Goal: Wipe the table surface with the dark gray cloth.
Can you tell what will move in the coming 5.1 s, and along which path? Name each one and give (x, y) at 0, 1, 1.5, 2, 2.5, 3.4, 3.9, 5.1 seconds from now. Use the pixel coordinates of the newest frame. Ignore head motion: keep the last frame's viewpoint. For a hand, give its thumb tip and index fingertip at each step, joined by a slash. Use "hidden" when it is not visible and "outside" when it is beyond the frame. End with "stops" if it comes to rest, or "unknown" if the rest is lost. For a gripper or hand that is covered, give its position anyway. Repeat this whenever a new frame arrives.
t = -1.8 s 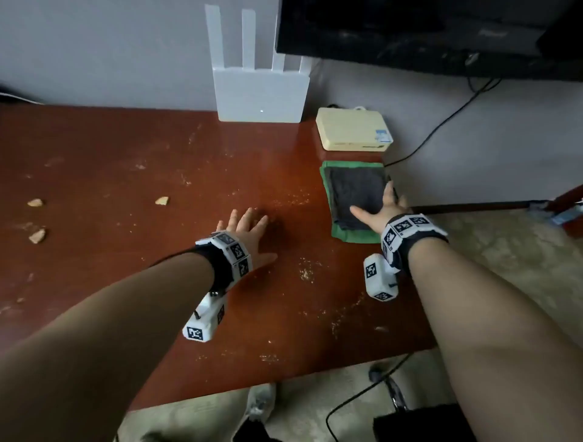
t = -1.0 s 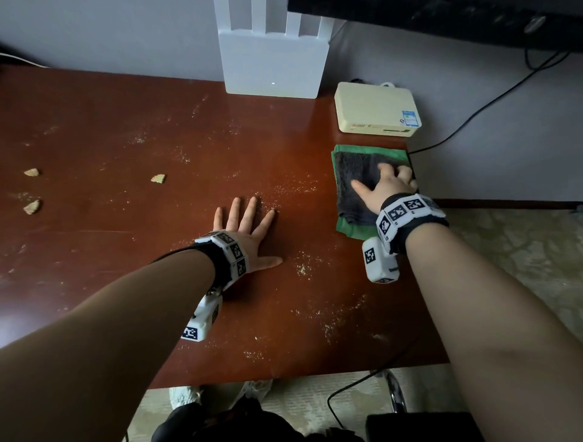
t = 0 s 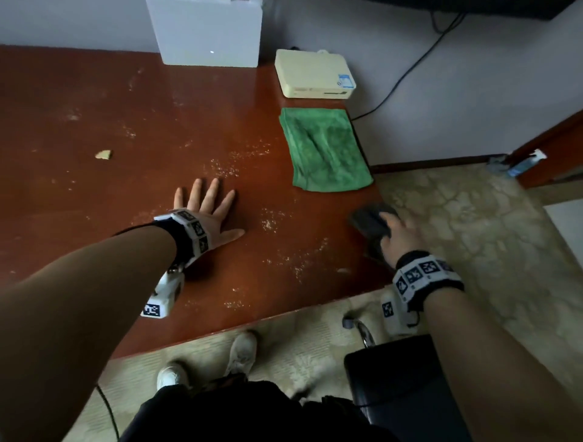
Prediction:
dark gray cloth: (373, 226) (378, 226) (363, 228) (336, 219) (290, 205) (223, 247) (227, 198) (265, 133)
left hand: (245, 231)/(233, 190) (240, 258)/(234, 218) (241, 258)/(234, 218) (236, 261)/(232, 221) (213, 261)/(198, 216) (209, 265)/(185, 208) (190, 251)/(169, 194) (192, 231)/(169, 175)
right hand: (383, 233)/(381, 211) (379, 237)/(380, 219) (367, 237)/(371, 219) (341, 232)/(339, 211) (296, 211)/(298, 198) (237, 244)/(217, 232) (239, 194)/(230, 181) (270, 151)/(268, 132)

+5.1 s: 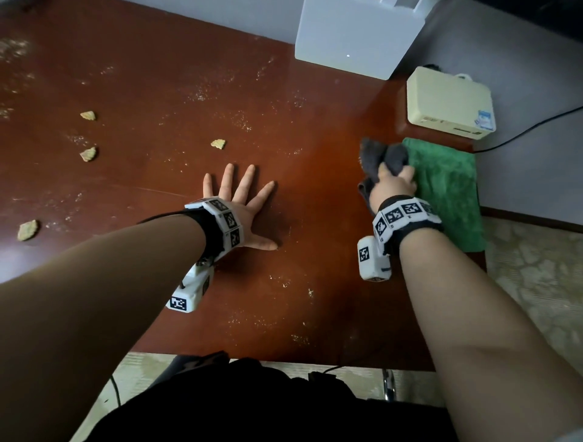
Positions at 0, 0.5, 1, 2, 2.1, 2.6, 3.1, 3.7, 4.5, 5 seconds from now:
dark gray cloth: (380, 162) (373, 194) (414, 285) (333, 295) (316, 301) (354, 291) (331, 258) (284, 218) (287, 183) (277, 152)
left hand: (279, 249)/(272, 182) (276, 248)/(273, 182) (236, 275)/(248, 220) (179, 278)/(193, 223) (180, 278)/(194, 223) (178, 276)/(193, 223) (177, 277)/(193, 223) (184, 276)/(193, 208) (212, 235)/(192, 164) (212, 234)/(192, 163)
right hand: (379, 184)/(381, 160) (377, 212)/(376, 191) (405, 311)/(417, 281) (303, 319)/(335, 294) (293, 335)/(318, 296) (333, 304)/(362, 294) (315, 283)/(336, 253) (286, 252)/(285, 220) (299, 180)/(290, 173) (292, 152)/(280, 145)

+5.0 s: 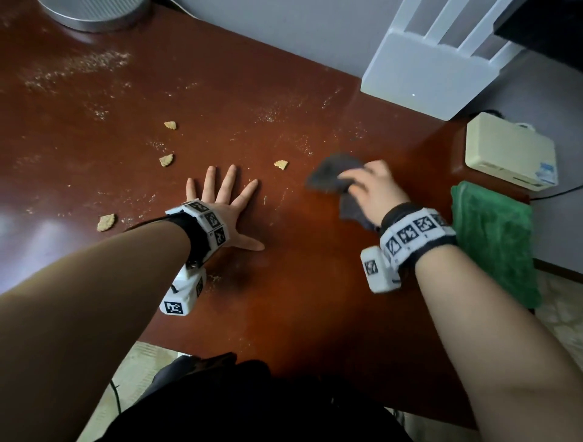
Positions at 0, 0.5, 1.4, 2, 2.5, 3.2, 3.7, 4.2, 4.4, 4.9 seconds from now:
dark gray cloth: (337, 180) (320, 231) (368, 149) (366, 120) (389, 124) (336, 90) (333, 72) (313, 93) (323, 90) (324, 108)
left hand: (266, 250)/(256, 180) (265, 248)/(257, 181) (261, 199)/(261, 136) (267, 188)/(267, 124) (266, 187)/(266, 124) (236, 165)/(238, 106) (237, 163)/(239, 104) stops
right hand: (353, 182)/(341, 174) (336, 229)/(318, 217) (355, 162)/(366, 160) (368, 124)/(377, 124) (391, 133)/(396, 126) (333, 101)/(340, 88) (331, 90)/(341, 71) (327, 98)/(315, 85) (328, 108)/(328, 92) (328, 120)/(323, 107)

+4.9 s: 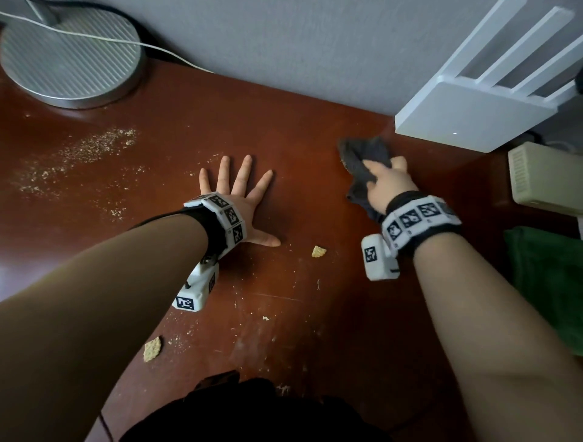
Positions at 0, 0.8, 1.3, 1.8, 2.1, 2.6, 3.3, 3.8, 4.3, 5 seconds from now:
dark gray cloth: (363, 164) (303, 259) (274, 240) (307, 252) (292, 289) (280, 338) (286, 395) (164, 410) (208, 396) (250, 339)
cracker piece: (319, 252) (284, 283) (259, 308) (259, 308) (259, 308) (259, 308) (259, 353) (333, 424) (333, 424) (207, 374)
left hand: (282, 246)/(270, 171) (273, 246)/(265, 178) (181, 236)/(154, 180) (179, 264)/(165, 211) (166, 306)/(161, 253) (136, 383)/(136, 328) (134, 390)/(135, 329) (126, 393)/(136, 333) (130, 376)/(143, 323) (151, 364)/(155, 312)
right hand: (371, 180)/(360, 160) (318, 274)/(305, 246) (290, 264)/(277, 235) (319, 279)/(310, 253) (313, 305)/(296, 282) (295, 366)/(292, 330) (282, 427)/(297, 390) outside/(182, 398) (219, 429)/(226, 387) (250, 376)/(253, 335)

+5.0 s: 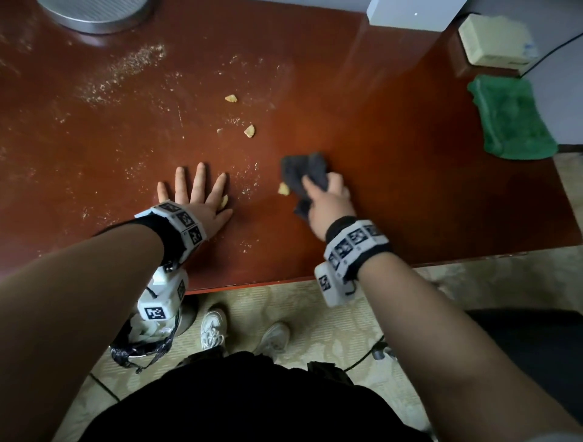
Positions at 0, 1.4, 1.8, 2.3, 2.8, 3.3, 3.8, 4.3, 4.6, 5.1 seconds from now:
dark gray cloth: (303, 175) (183, 218) (245, 184) (258, 165) (182, 200) (252, 150) (315, 86) (279, 63) (242, 60) (257, 50)
cracker piece: (283, 189) (99, 292) stops
cracker piece: (250, 131) (250, 131) (250, 131) (250, 131) (250, 131) (220, 133) (162, 140) stops
left hand: (234, 206)/(225, 174) (142, 236)/(133, 186) (119, 223)/(116, 184) (107, 213)/(108, 179) (117, 205)/(113, 170) (164, 170)/(145, 129) (192, 175)/(157, 114) stops
right hand: (310, 201)/(303, 175) (196, 242)/(196, 209) (250, 218)/(251, 185) (258, 190)/(263, 164) (202, 209)/(189, 193) (259, 171)/(256, 150) (310, 112)/(316, 94) (290, 78)/(282, 63) (244, 86)/(246, 75) (263, 76)/(259, 46)

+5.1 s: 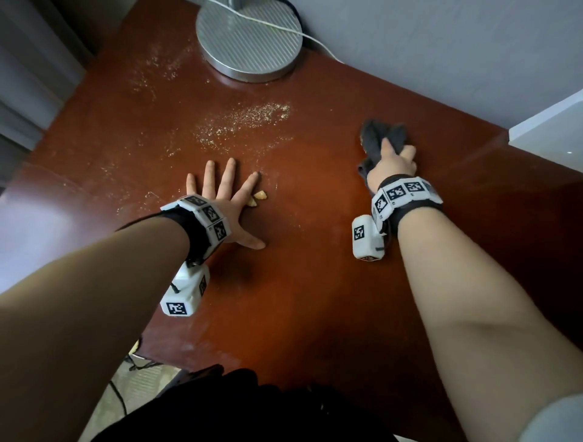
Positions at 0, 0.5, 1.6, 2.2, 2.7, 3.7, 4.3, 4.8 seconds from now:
dark gray cloth: (380, 143) (393, 125) (358, 121) (372, 141) (378, 162) (352, 143) (398, 129) (314, 121)
left hand: (265, 250)/(257, 174) (271, 236)/(254, 164) (320, 191)/(313, 126) (321, 192)/(314, 127) (321, 191)/(313, 127) (322, 191)/(314, 127) (311, 186)/(309, 124) (247, 170)/(225, 106)
right hand: (376, 171)/(383, 139) (404, 147)/(400, 119) (377, 137)/(368, 114) (391, 161)/(379, 135) (392, 167)/(408, 130) (373, 141)/(357, 114) (410, 137)/(420, 111) (337, 118)/(318, 94)

